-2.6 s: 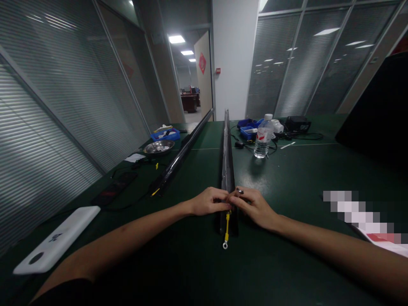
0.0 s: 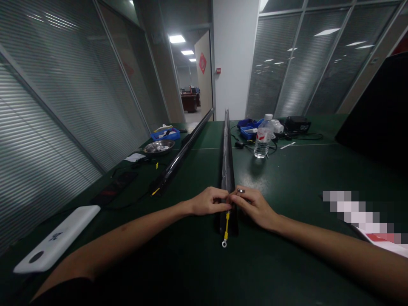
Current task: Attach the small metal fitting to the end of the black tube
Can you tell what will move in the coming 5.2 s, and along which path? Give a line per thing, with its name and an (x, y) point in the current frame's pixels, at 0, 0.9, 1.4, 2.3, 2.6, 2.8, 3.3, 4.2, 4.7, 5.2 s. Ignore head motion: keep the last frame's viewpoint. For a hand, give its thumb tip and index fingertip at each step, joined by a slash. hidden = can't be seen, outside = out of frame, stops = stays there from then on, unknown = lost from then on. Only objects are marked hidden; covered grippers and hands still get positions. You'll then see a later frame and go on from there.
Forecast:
right hand: (232, 198)/(231, 208) (233, 197)/(231, 208) (231, 198)/(232, 208) (231, 198)/(228, 205) (235, 195)/(232, 199) (236, 194)/(235, 202) stops

